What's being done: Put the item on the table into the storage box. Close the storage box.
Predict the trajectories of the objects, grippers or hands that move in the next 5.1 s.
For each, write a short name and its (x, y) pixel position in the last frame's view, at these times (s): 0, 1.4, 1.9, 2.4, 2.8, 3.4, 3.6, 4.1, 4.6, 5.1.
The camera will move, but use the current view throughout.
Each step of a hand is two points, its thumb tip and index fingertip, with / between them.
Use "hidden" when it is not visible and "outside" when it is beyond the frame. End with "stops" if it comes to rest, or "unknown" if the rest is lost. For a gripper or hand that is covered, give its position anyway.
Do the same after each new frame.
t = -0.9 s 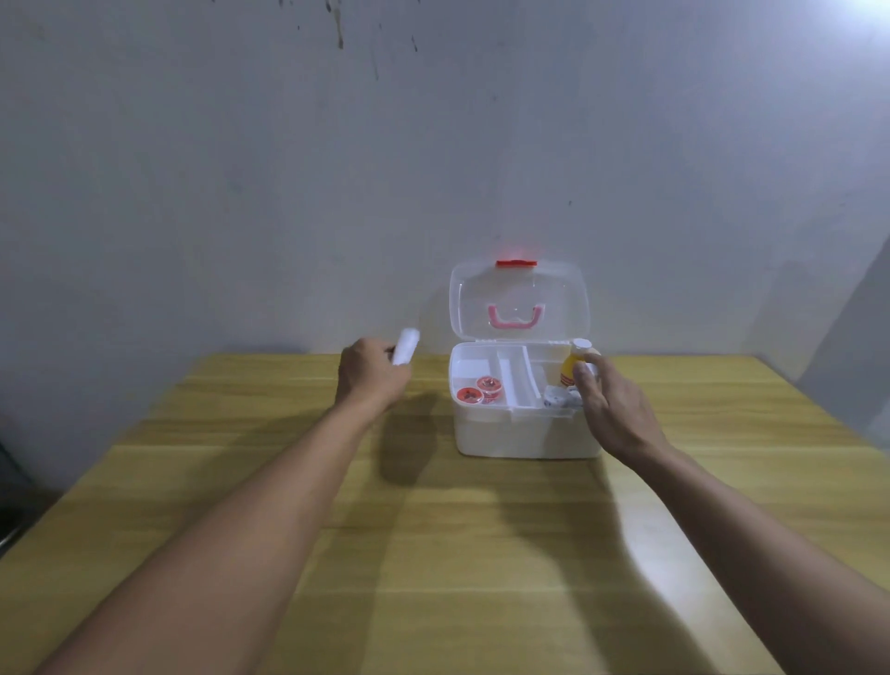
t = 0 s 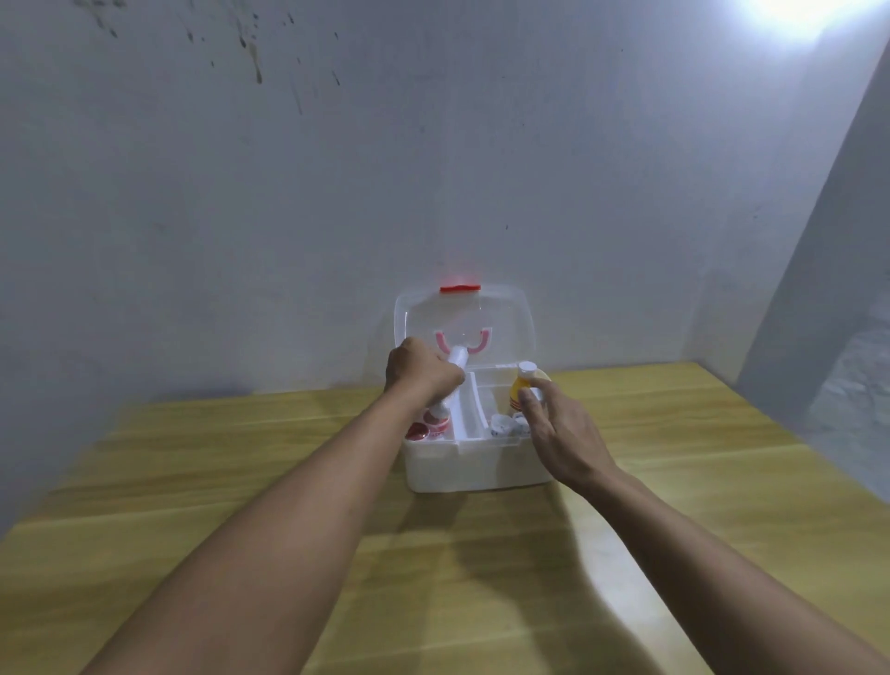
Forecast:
white gauze roll: (455, 363) (463, 410) (463, 410) (463, 410) hidden hidden hidden hidden hidden hidden
white first-aid storage box with clear lid and red latch: (476, 431) (473, 426) (480, 424) (481, 427) (482, 430) (479, 429) (482, 428) (482, 425) (468, 392) (458, 370)
left hand: (456, 373)/(448, 377) (400, 322)/(409, 308) (398, 318)/(399, 315) (392, 346)/(402, 357) (424, 378)/(411, 362) (483, 455)/(434, 368) (482, 468)/(434, 362) (478, 462)/(433, 361) (457, 425)/(421, 338) (445, 397)/(418, 322)
right hand: (524, 389)/(522, 374) (533, 370)/(538, 366) (521, 312)/(514, 321) (514, 367)/(514, 376) (521, 425)/(524, 444) (506, 458)/(507, 370) (503, 458)/(507, 371) (512, 453)/(506, 369) (500, 414)/(492, 342) (487, 389)/(481, 324)

